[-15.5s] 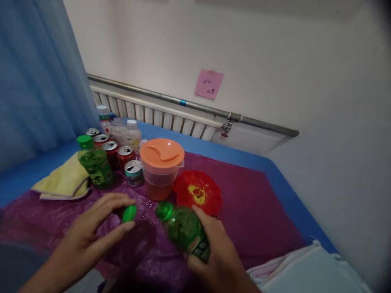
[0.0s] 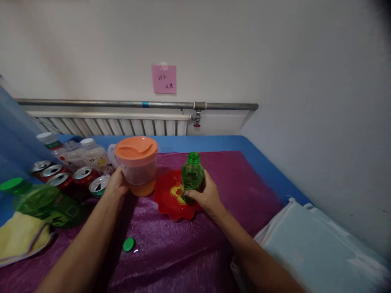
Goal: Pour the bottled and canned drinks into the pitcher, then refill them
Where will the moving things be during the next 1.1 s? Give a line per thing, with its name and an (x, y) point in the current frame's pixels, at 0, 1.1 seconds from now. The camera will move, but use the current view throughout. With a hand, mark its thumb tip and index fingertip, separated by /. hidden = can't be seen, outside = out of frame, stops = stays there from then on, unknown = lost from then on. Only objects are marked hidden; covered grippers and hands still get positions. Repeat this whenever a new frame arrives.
green plastic bottle: (192, 177) (182, 184)
green bottle cap: (128, 244) (140, 191)
left hand: (131, 155)/(138, 158) (142, 200)/(138, 186)
right hand: (186, 189)/(191, 167) (181, 200)/(182, 170)

